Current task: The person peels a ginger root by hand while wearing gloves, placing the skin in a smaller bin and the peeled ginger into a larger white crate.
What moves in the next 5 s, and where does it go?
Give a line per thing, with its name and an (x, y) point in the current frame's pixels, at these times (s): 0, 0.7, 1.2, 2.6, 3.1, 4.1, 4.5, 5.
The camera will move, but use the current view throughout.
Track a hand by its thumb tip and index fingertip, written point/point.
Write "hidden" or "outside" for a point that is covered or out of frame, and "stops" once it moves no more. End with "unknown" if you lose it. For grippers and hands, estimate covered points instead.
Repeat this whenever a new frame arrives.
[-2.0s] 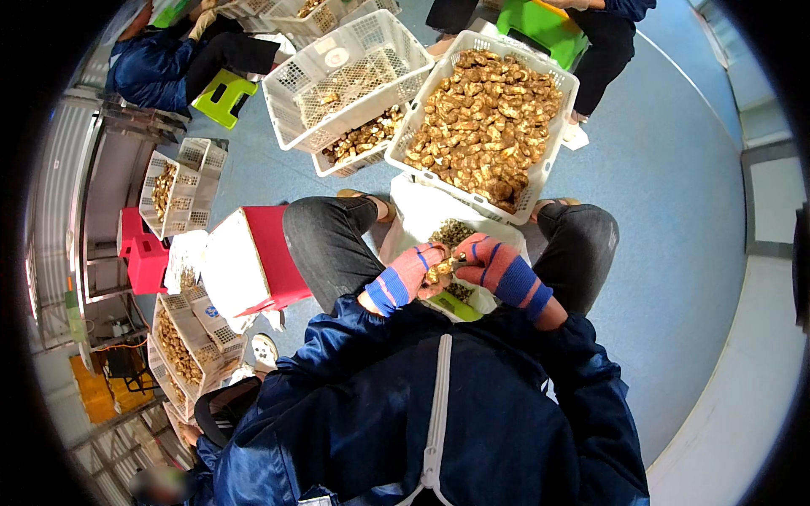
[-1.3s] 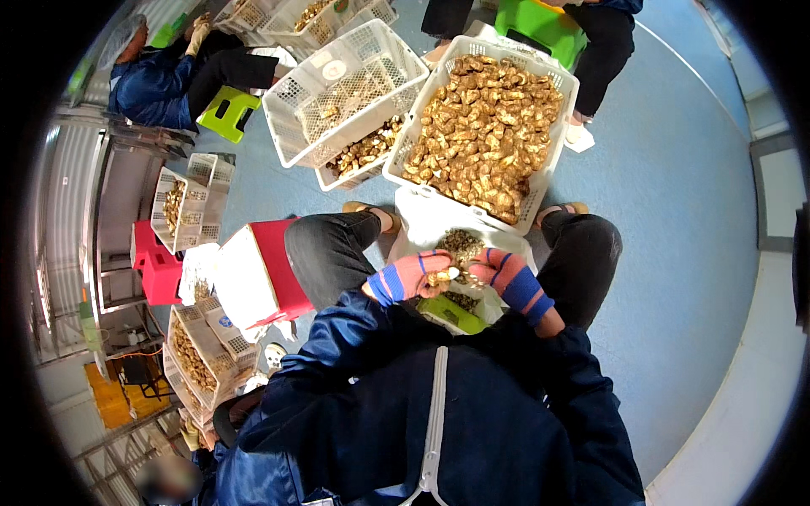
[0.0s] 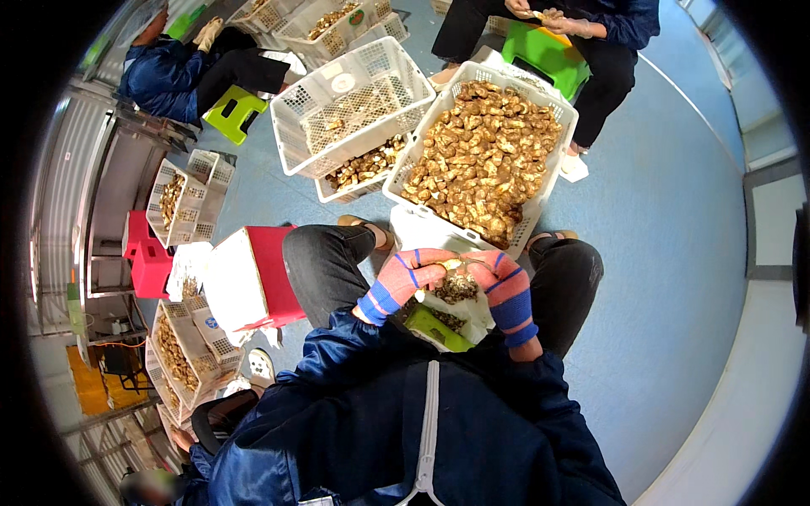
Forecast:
small paring knife: (470, 259) (460, 276) (465, 279) (466, 275) (463, 280) hidden hidden hidden
small tan ginger piece: (421, 292) (422, 303) (423, 311) (414, 294) (423, 294) hidden hidden hidden
slender tan ginger piece: (449, 266) (441, 278) (448, 283) (444, 278) (451, 278) hidden hidden hidden
short tan ginger piece: hidden hidden hidden hidden hidden hidden (467, 190) (447, 266)
left hand: (444, 272)/(453, 259) (445, 287)/(447, 269) (443, 277)/(452, 276) (432, 265)/(434, 278) (438, 274)/(433, 278) (464, 194)/(457, 178) (475, 198)/(469, 188) (445, 274)/(455, 256)
right hand: (467, 271)/(467, 261) (460, 283)/(459, 270) (466, 288)/(465, 275) (468, 285)/(467, 275) (464, 289)/(468, 280) (475, 274)/(479, 271) (484, 269)/(486, 266) (466, 273)/(465, 263)

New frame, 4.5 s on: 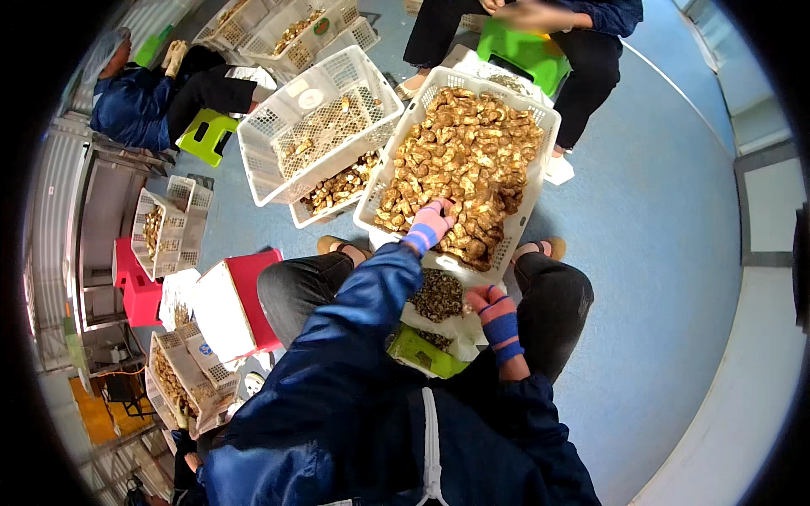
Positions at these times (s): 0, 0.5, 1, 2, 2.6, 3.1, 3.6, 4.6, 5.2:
short tan ginger piece: (447, 210) (424, 306) (427, 328) (420, 330) (423, 324) (420, 325) (431, 323) (432, 282) (410, 290)
large bulbous ginger piece: hidden hidden hidden hidden hidden hidden hidden (461, 251) (476, 245)
left hand: (455, 219)/(450, 207) (421, 315)/(431, 295) (418, 336)/(432, 317) (402, 316)/(436, 315) (409, 323)/(429, 313) (421, 333)/(419, 316) (419, 329)/(424, 321) (430, 265)/(439, 261) (469, 253)/(475, 231)
right hand: (466, 297)/(469, 292) (444, 313)/(442, 302) (444, 332)/(442, 321) (437, 338)/(452, 338) (453, 328)/(452, 317) (445, 330)/(441, 318) (451, 322)/(446, 312) (476, 305)/(475, 302) (470, 304)/(474, 300)

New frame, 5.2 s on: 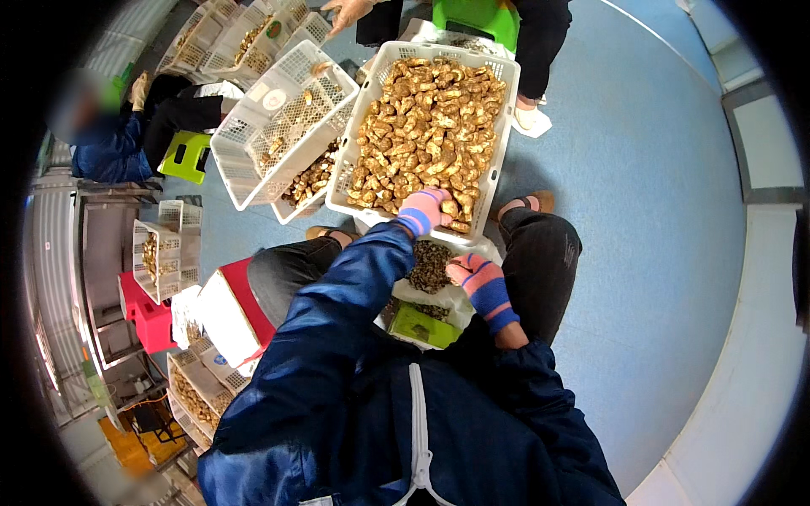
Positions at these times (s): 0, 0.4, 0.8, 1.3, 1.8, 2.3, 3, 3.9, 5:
small paring knife: hidden (428, 259) (414, 276) (396, 300) (399, 298) (401, 300) hidden (410, 300) hidden
short tan ginger piece: (380, 263) (363, 271) hidden hidden hidden hidden hidden hidden hidden
large bulbous ginger piece: (448, 207) (381, 249) (380, 289) (371, 306) (369, 314) (373, 315) (364, 351) (374, 334) (243, 151)
left hand: (444, 217)/(446, 194) (355, 274)/(376, 236) (379, 309)/(388, 284) (380, 313)/(373, 289) (373, 315)/(369, 296) (368, 312)/(371, 300) (376, 352)/(376, 322) (378, 326)/(390, 311) (237, 161)/(251, 151)
right hand: (448, 268)/(453, 263) (426, 271)/(425, 249) (398, 286)/(395, 269) (397, 309)/(398, 300) (401, 308)/(399, 295) (403, 309)/(400, 297) (401, 324)/(402, 310) (414, 313)/(426, 317) (452, 272)/(453, 268)

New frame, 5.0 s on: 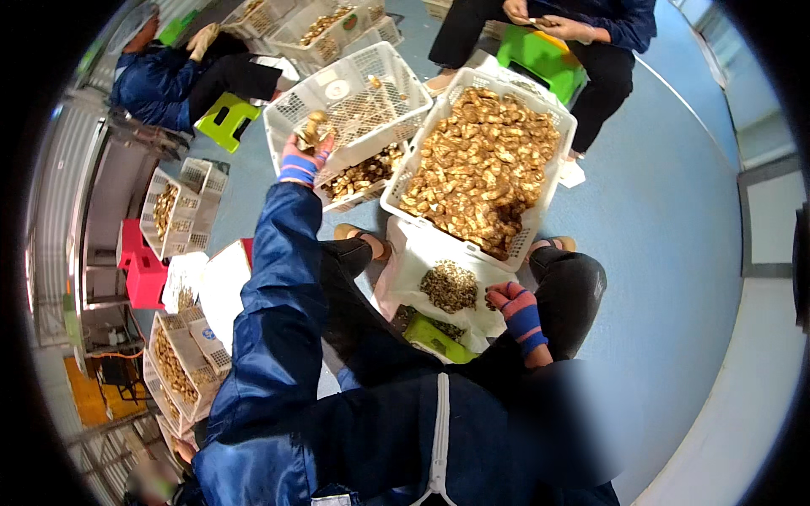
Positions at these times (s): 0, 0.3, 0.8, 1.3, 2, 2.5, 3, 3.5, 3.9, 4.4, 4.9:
small paring knife: hidden hidden (485, 289) hidden hidden hidden (453, 303) (474, 295) (465, 307) (467, 297) (483, 291)
brown stubby ginger piece: hidden hidden (453, 209) (453, 266) (463, 279) (437, 293) (435, 309) (443, 309) (437, 305) (444, 307) (439, 245)
left hand: (302, 135)/(318, 129) (427, 173)/(428, 179) (459, 215)/(461, 205) (455, 278)/(462, 259) (449, 283)/(460, 268) (419, 286)/(442, 279) (438, 324)/(447, 315) (431, 306)/(447, 295) (442, 315)/(437, 295) (450, 315)/(447, 300) (432, 217)/(440, 229)
right hand: (490, 294)/(490, 291) (484, 293)/(486, 290) (481, 293)/(487, 288) (474, 277)/(475, 267) (470, 292)/(466, 280) (457, 300)/(461, 293) (459, 315)/(480, 316) (472, 311)/(488, 311) (462, 317)/(462, 299) (472, 311)/(473, 295) (478, 298)/(481, 287)

